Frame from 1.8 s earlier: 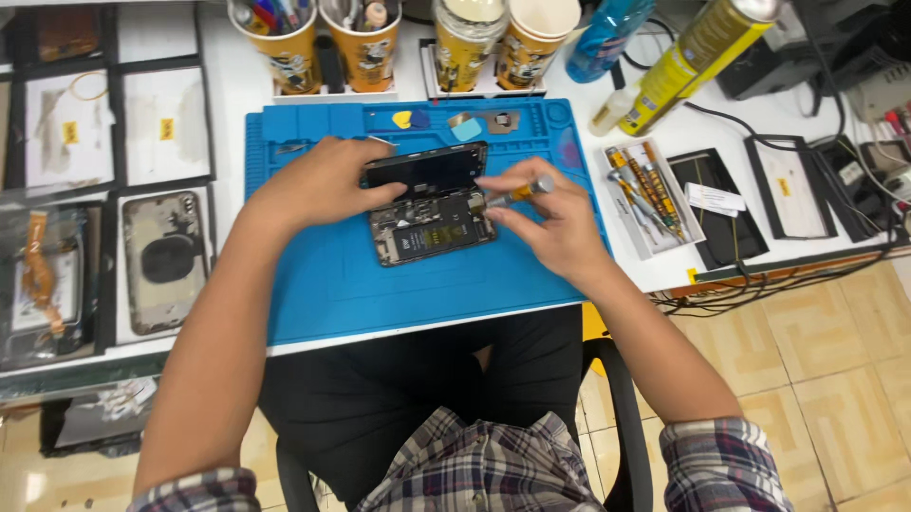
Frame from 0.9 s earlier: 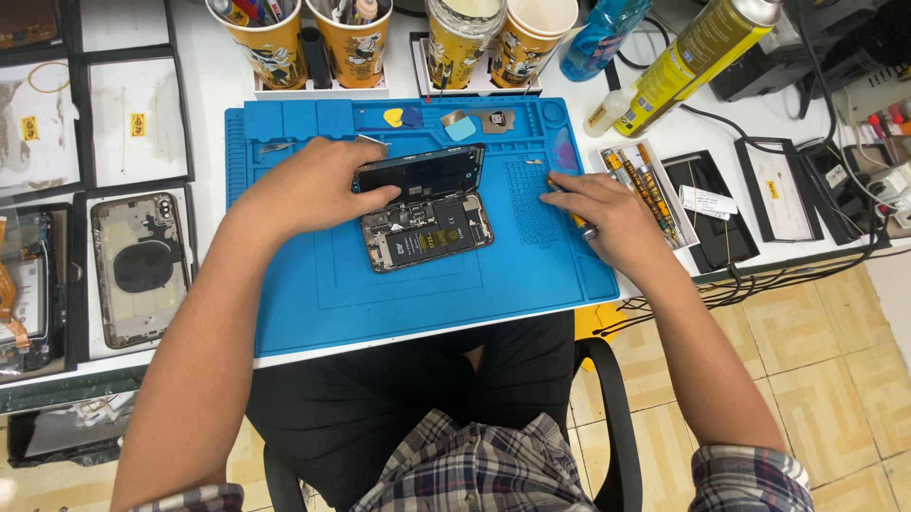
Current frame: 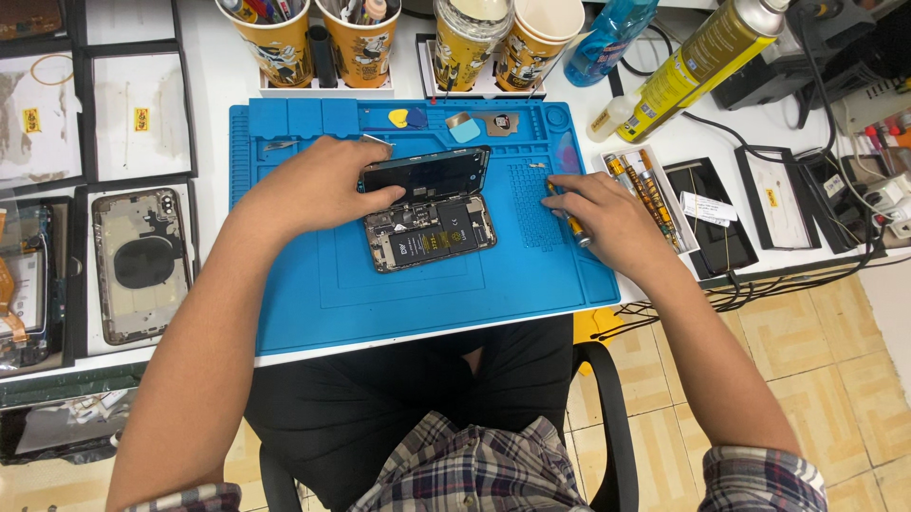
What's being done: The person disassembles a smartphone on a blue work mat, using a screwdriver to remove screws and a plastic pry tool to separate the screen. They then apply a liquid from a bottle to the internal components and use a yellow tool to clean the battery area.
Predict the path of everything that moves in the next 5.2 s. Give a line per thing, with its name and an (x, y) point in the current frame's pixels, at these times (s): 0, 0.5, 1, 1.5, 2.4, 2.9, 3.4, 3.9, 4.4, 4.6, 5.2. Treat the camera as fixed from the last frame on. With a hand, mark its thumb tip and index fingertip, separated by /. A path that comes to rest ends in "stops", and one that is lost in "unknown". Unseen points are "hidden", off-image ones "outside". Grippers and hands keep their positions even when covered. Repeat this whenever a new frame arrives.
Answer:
opened smartphone with hinged black screen: (428, 205) (428, 205) (429, 205) (419, 206) (419, 199) (419, 201) (417, 200) (418, 201) (417, 198) (413, 185) (415, 179)
orange and silver precision screwdriver: (571, 218) (566, 214) (585, 208) (611, 184) (429, 192) (423, 202) (423, 197) (424, 195) (416, 203) (405, 214) (402, 213)
right hand: (562, 211)/(551, 208) (574, 207)/(551, 207) (561, 203)/(556, 199) (572, 173)/(564, 178) (418, 210)/(440, 158) (410, 217)/(426, 175) (414, 211)/(432, 163) (415, 212)/(433, 164) (412, 216)/(421, 175) (402, 229)/(402, 192) (410, 222)/(393, 197)

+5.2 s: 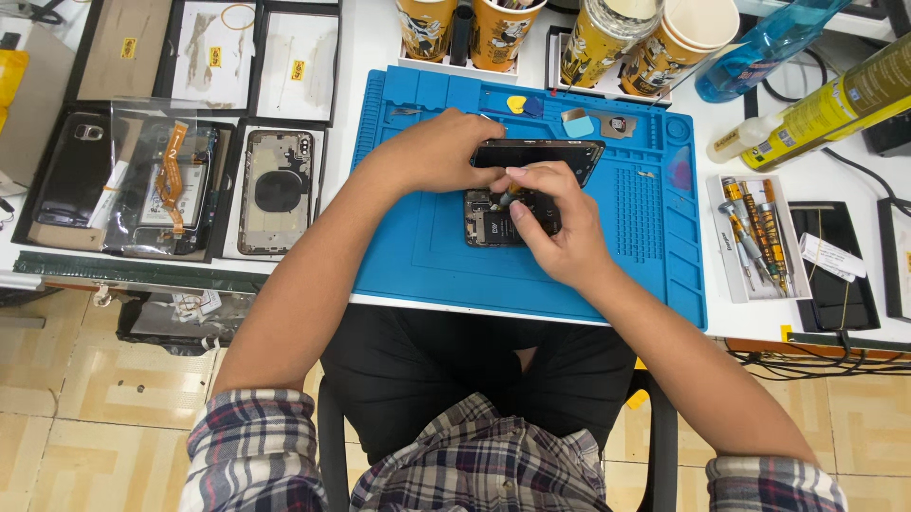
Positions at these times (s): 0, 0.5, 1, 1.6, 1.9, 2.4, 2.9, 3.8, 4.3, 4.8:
opened smartphone with hinged black screen: (524, 162) (538, 161) (533, 165) (532, 161) (515, 182) (528, 189) stops
orange and silver precision screwdriver: (511, 189) (517, 189) (511, 190) (512, 187) (516, 183) (596, 197) (679, 248) (655, 234) (677, 226) (735, 149)
left hand: (494, 173)/(511, 149) (506, 170)/(513, 151) (500, 170)/(504, 142) (500, 170)/(503, 154) (494, 170)/(513, 145) (496, 167)/(511, 137) (501, 169)/(499, 138) (503, 172)/(500, 144) (504, 168)/(504, 138) (501, 176)/(479, 165)
right hand: (515, 200)/(507, 171) (515, 207)/(516, 168) (501, 205)/(504, 166) (506, 202)/(516, 158) (511, 197)/(526, 150) (559, 199)/(618, 126) (665, 229)/(644, 213) (642, 219)/(637, 211) (653, 215)/(649, 205) (702, 151)/(851, 83)

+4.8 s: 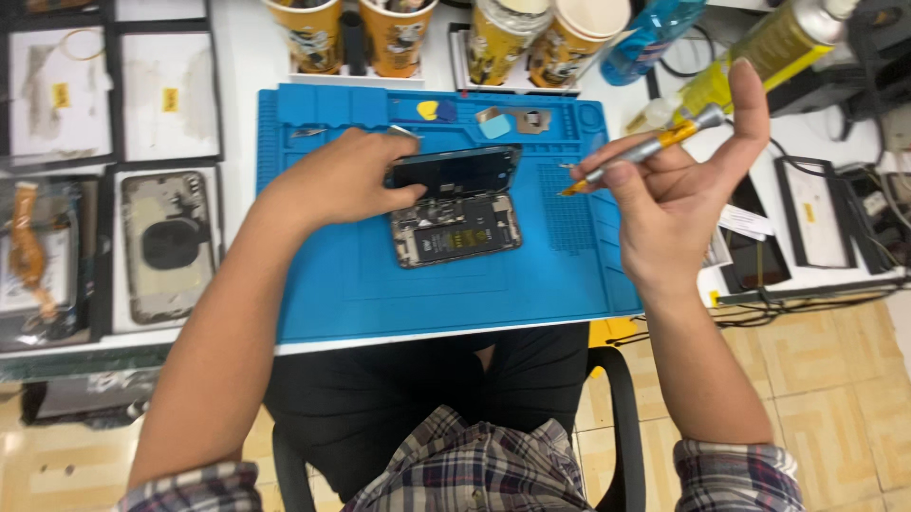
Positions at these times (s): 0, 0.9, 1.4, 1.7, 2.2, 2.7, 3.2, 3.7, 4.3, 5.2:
opened smartphone with hinged black screen: (454, 202) (439, 188) (441, 188) (448, 170) (451, 196) stops
orange and silver precision screwdriver: (643, 149) (451, 188) (450, 190) (432, 199) (431, 211) (431, 205) (428, 210) (429, 200) (431, 196) (490, 217)
left hand: (424, 192)/(399, 183) (410, 192)/(430, 159) (409, 191)/(428, 155) (413, 192)/(425, 158) (418, 192)/(418, 175) (419, 194)/(414, 180) (417, 190)/(419, 175) (415, 190)/(421, 168) (414, 193)/(419, 170) (423, 193)/(425, 175)
right hand: (613, 154)/(738, 78) (444, 202)/(468, 153) (442, 204)/(466, 159) (425, 211)/(430, 176) (432, 216)/(416, 192) (436, 213)/(421, 183) (429, 217)/(414, 186) (430, 214)/(422, 171) (430, 212)/(430, 161) (469, 219)/(494, 147)

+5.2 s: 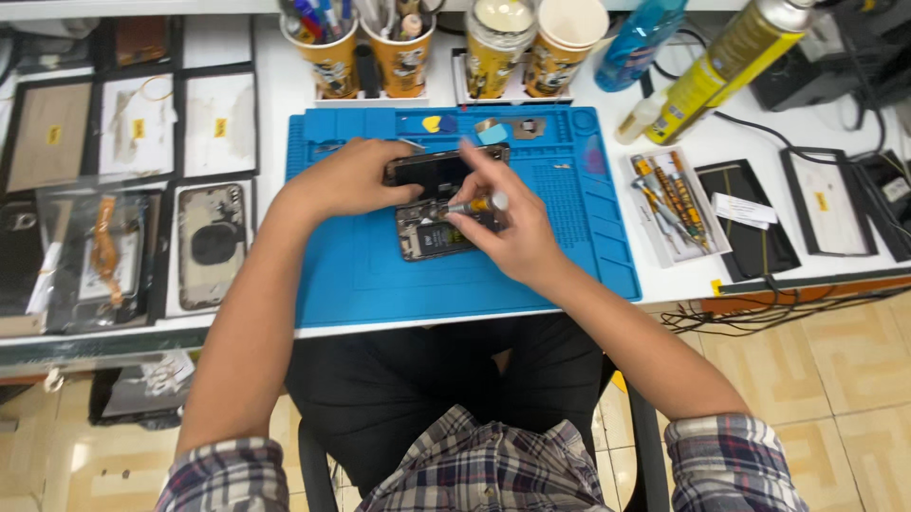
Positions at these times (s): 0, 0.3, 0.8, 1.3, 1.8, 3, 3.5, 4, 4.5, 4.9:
opened smartphone with hinged black screen: (446, 198) (450, 201) (451, 199) (451, 199) (450, 200) (450, 200) (439, 194) (443, 195) (444, 198) (447, 172)
orange and silver precision screwdriver: (474, 205) (577, 235) (576, 217) (567, 217) (596, 196) (516, 177) (432, 192) (430, 193) (424, 199) (410, 210)
right hand: (457, 210)/(470, 141) (559, 224)/(537, 210) (581, 209)/(545, 198) (560, 209)/(549, 203) (565, 196)/(560, 189) (489, 188)/(502, 151) (427, 204)/(438, 154) (429, 204)/(437, 159) (422, 211)/(422, 171) (408, 222)/(400, 188)

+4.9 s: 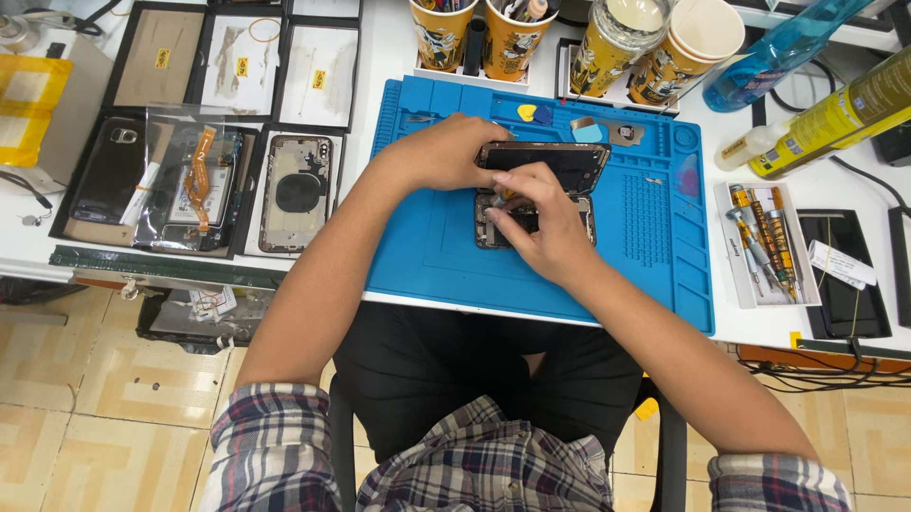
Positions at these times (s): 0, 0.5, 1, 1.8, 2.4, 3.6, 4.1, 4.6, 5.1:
opened smartphone with hinged black screen: (541, 165) (532, 197) (529, 194) (530, 199) (527, 195) (541, 200) stops
orange and silver precision screwdriver: (503, 196) (515, 200) (517, 216) (508, 202) (512, 200) (563, 192) (731, 261) (666, 232) (661, 233)
left hand: (506, 178)/(513, 152) (495, 189)/(499, 164) (495, 185)/(501, 163) (496, 189)/(501, 170) (493, 185)/(501, 160) (511, 191)/(509, 163) (493, 190)/(489, 149) (496, 190)/(491, 153) (496, 189)/(494, 160)
right hand: (495, 208)/(500, 172) (511, 197)/(506, 156) (508, 205)/(496, 169) (501, 202)/(500, 156) (502, 203)/(502, 159) (536, 189)/(597, 114) (684, 242)/(675, 217) (662, 227)/(631, 213) (652, 222)/(630, 215)

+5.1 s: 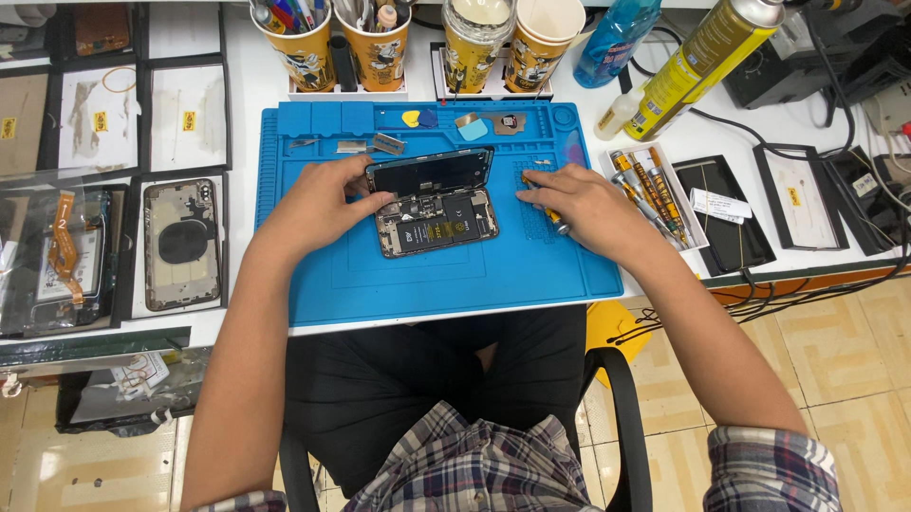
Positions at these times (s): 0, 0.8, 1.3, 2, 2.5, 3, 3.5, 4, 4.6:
orange and silver precision screwdriver: (549, 210) (568, 201) (610, 177) (661, 195) (645, 199) stops
left hand: (387, 199)/(381, 171) (386, 199)/(378, 166) (388, 200)/(382, 171) (392, 194)/(395, 179) stops
right hand: (546, 201)/(525, 199) (540, 199)/(535, 191) (589, 176)/(582, 160) (645, 206)/(671, 219) (538, 201)/(540, 193) (426, 216)/(416, 211) (425, 219)/(416, 215) (425, 223)/(418, 221) (423, 219)/(422, 222)

